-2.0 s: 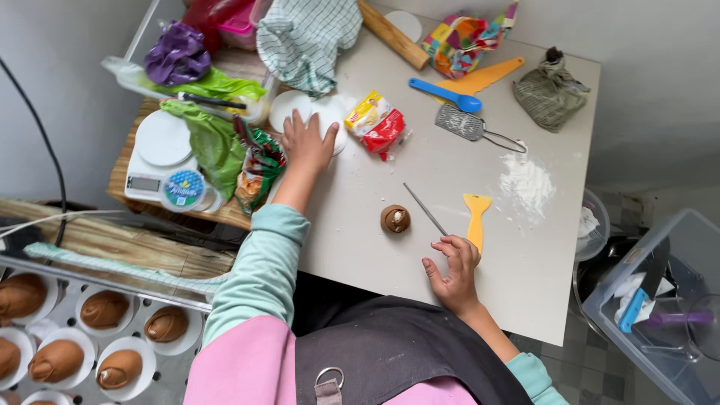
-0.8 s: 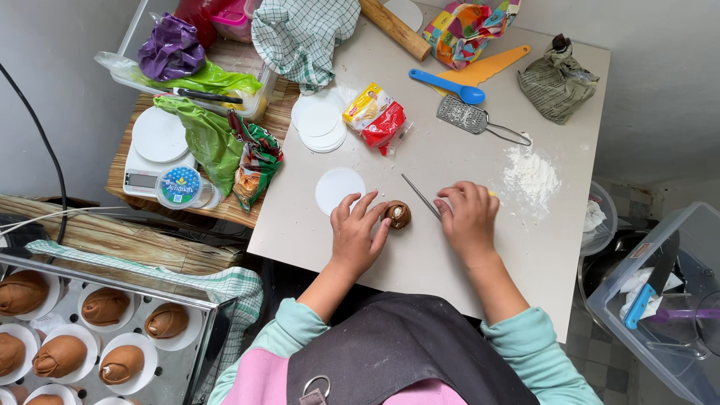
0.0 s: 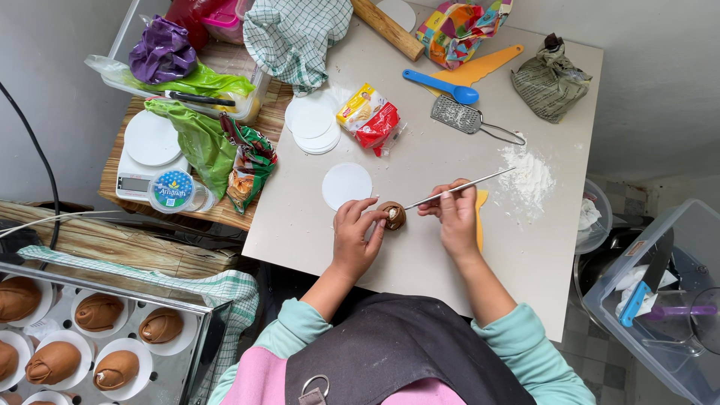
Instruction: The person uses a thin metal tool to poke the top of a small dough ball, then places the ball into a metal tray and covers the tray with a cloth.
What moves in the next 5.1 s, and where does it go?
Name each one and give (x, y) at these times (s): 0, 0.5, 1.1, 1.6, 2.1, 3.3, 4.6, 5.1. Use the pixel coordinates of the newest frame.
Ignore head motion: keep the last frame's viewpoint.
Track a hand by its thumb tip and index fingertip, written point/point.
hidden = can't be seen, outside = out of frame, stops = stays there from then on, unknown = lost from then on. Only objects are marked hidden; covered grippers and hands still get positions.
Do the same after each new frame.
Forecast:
thin metal tool: (459, 188) (461, 184) (455, 197) (442, 200) (443, 203) (436, 189) (440, 191) (441, 193)
left hand: (382, 221)/(387, 215) (383, 207)/(381, 205) (387, 205)/(383, 207) (382, 213)/(385, 211) (380, 219)/(387, 211) (397, 233)/(385, 204) stops
right hand: (447, 193)/(453, 187) (453, 188)/(484, 151) (445, 192)/(427, 200) (425, 198)/(413, 206) (434, 197)/(418, 204) (418, 186)/(407, 199) (425, 187)/(410, 199) (427, 188)/(413, 200)

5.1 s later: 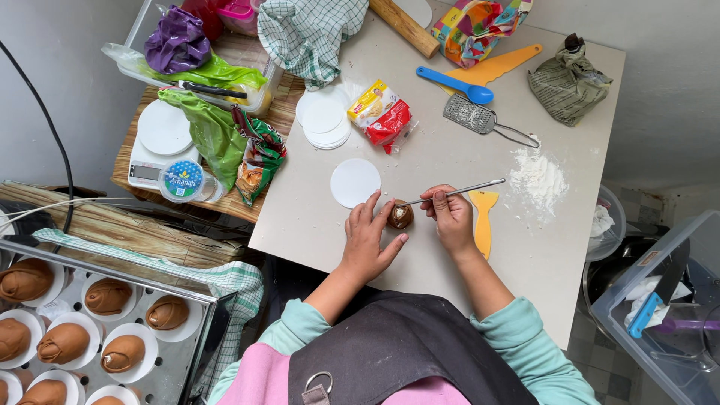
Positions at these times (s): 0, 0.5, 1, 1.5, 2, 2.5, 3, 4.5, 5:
thin metal tool: (452, 194) (461, 197) (462, 197) (492, 217) (456, 199) (434, 214) stops
brown dough ball with white centre: (399, 215) (399, 213) (399, 214) (397, 214) (397, 214) (397, 217) (398, 217) (387, 226) (388, 224)
round white paper liner: (356, 182) (356, 182) (356, 182) (356, 182) (356, 182) (357, 179) (361, 186) (383, 228) (380, 227)
left hand: (407, 237)/(393, 203) (409, 223)/(399, 192) (409, 225)/(402, 195) (387, 254)/(374, 267) (385, 250)/(374, 218) (354, 176)/(333, 158) (356, 181)/(346, 164) (371, 215)/(385, 212) (370, 214)/(383, 208)
right hand: (438, 188)/(423, 199) (446, 191)/(431, 203) (447, 193)/(431, 202) (482, 232)/(471, 246) (475, 229)/(470, 200) (392, 236)/(413, 186) (390, 234)/(404, 186) (385, 261)/(420, 190) (389, 263)/(427, 200)

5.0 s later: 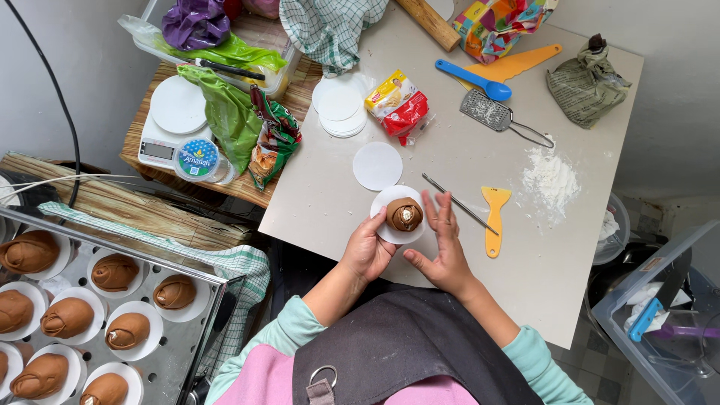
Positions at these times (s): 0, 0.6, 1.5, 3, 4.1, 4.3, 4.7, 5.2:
brown dough ball with white centre: (404, 215) (369, 226) (324, 227) (202, 368) (206, 364) (205, 365) (199, 390) (201, 377)
round white paper liner: (397, 217) (366, 227) (323, 228) (200, 366) (204, 366) (204, 367) (198, 392) (200, 378)
square metal steamer tray of buns: (90, 312) (90, 312) (90, 312) (90, 312) (110, 349) (116, 347) (102, 366) (112, 358)
left hand: (385, 204)/(398, 199) (349, 217)/(367, 212) (301, 223)/(315, 217) (179, 386)/(182, 380) outside outside outside outside
right hand: (403, 254)/(445, 193) (398, 100)/(403, 73) (342, 110)/(340, 111) (184, 350)/(199, 343) (168, 264)/(174, 256) (184, 253)/(179, 253) (181, 269)/(182, 268) (175, 268)/(160, 260)

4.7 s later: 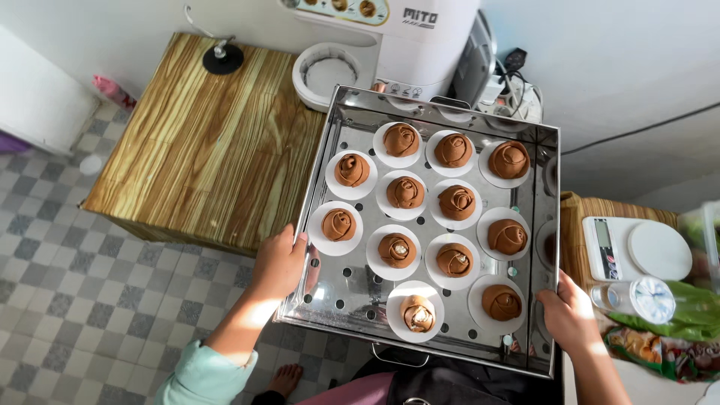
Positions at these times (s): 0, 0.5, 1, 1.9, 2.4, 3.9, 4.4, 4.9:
brown dough ball with white centre: (417, 314) (413, 303) (410, 300) (413, 313) (408, 307) (165, 222) (200, 237) (199, 235)
round white paper liner: (415, 313) (412, 303) (408, 300) (412, 310) (408, 305) (163, 221) (200, 236) (199, 234)
square metal steamer tray of buns: (425, 228) (422, 227) (414, 225) (419, 232) (413, 227) (190, 151) (223, 174) (223, 178)
left hand: (302, 233)/(294, 249) (309, 237)/(305, 241) (316, 243)/(304, 222) (304, 261)/(306, 268) (306, 239)/(306, 254) (60, 152)/(62, 171) (109, 173)/(108, 187) (123, 177)/(125, 189)
right hand: (543, 294)/(535, 288) (527, 278)/(521, 257) (515, 273)/(514, 254) (521, 279)/(516, 260) (512, 276)/(503, 261) (270, 190)/(295, 183) (303, 221)/(320, 213) (289, 216)/(307, 212)

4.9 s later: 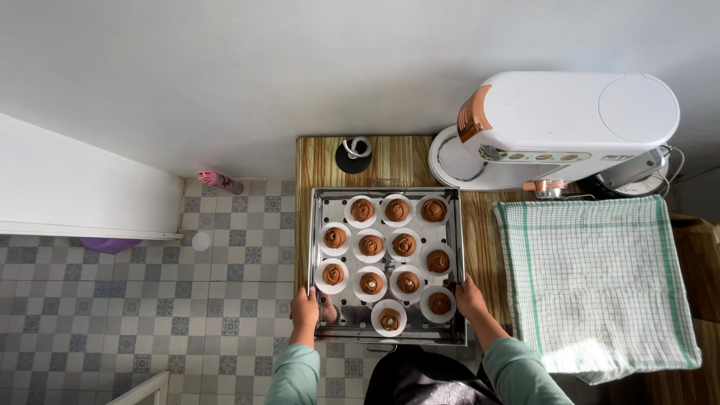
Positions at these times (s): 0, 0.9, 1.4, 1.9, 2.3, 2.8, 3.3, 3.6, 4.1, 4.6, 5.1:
green and white checked cloth: (593, 286) (593, 286) (577, 283) (592, 284) (646, 244) (660, 200) (446, 187) (418, 166) (406, 211) (395, 261) (388, 264)
left hand: (311, 286)/(310, 292) (436, 328)/(437, 316) (516, 371)/(505, 362) (556, 358)/(548, 360) (563, 250)/(563, 253) (531, 221)/(528, 213) (295, 167)/(298, 168) (250, 126)/(253, 126) (241, 240)/(249, 236) (300, 320)/(297, 317) (300, 341)/(298, 340)
right hand: (460, 287)/(465, 275) (576, 299)/(573, 280) (686, 361)/(684, 338) (685, 359)/(681, 347) outside outside (684, 144)/(663, 130) (630, 120)/(627, 104) (592, 230)/(590, 212) (501, 337)/(506, 320) (500, 345)/(501, 334)

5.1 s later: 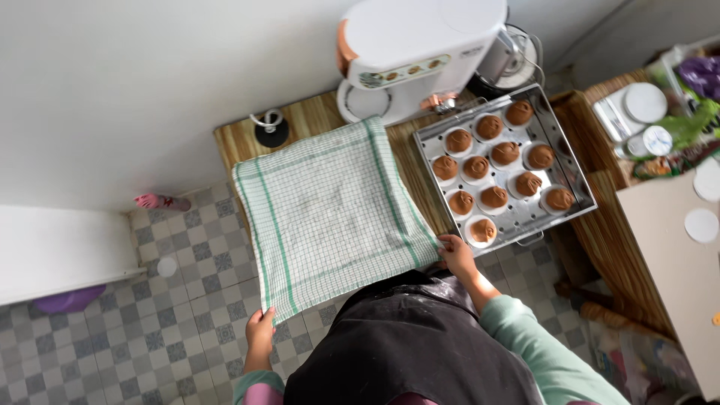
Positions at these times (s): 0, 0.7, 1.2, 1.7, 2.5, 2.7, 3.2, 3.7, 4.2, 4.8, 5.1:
left hand: (271, 308)/(270, 309) (288, 285)/(275, 279) (445, 242)/(446, 235) (517, 247)/(519, 243) (515, 245)/(515, 239) (513, 249)/(513, 243) (509, 257)/(508, 251) (509, 256)/(506, 249) (512, 261)/(510, 253) (503, 217)/(501, 207) (498, 214)/(494, 205)
right hand: (440, 249)/(440, 240) (454, 255)/(450, 244) (537, 232)/(538, 244) (524, 216)/(517, 204) (521, 222)/(509, 207) (518, 226)/(509, 207) (511, 233)/(495, 218) (518, 227)/(498, 216) (484, 193)/(478, 186) (483, 194)/(483, 188) (488, 191)/(486, 187)

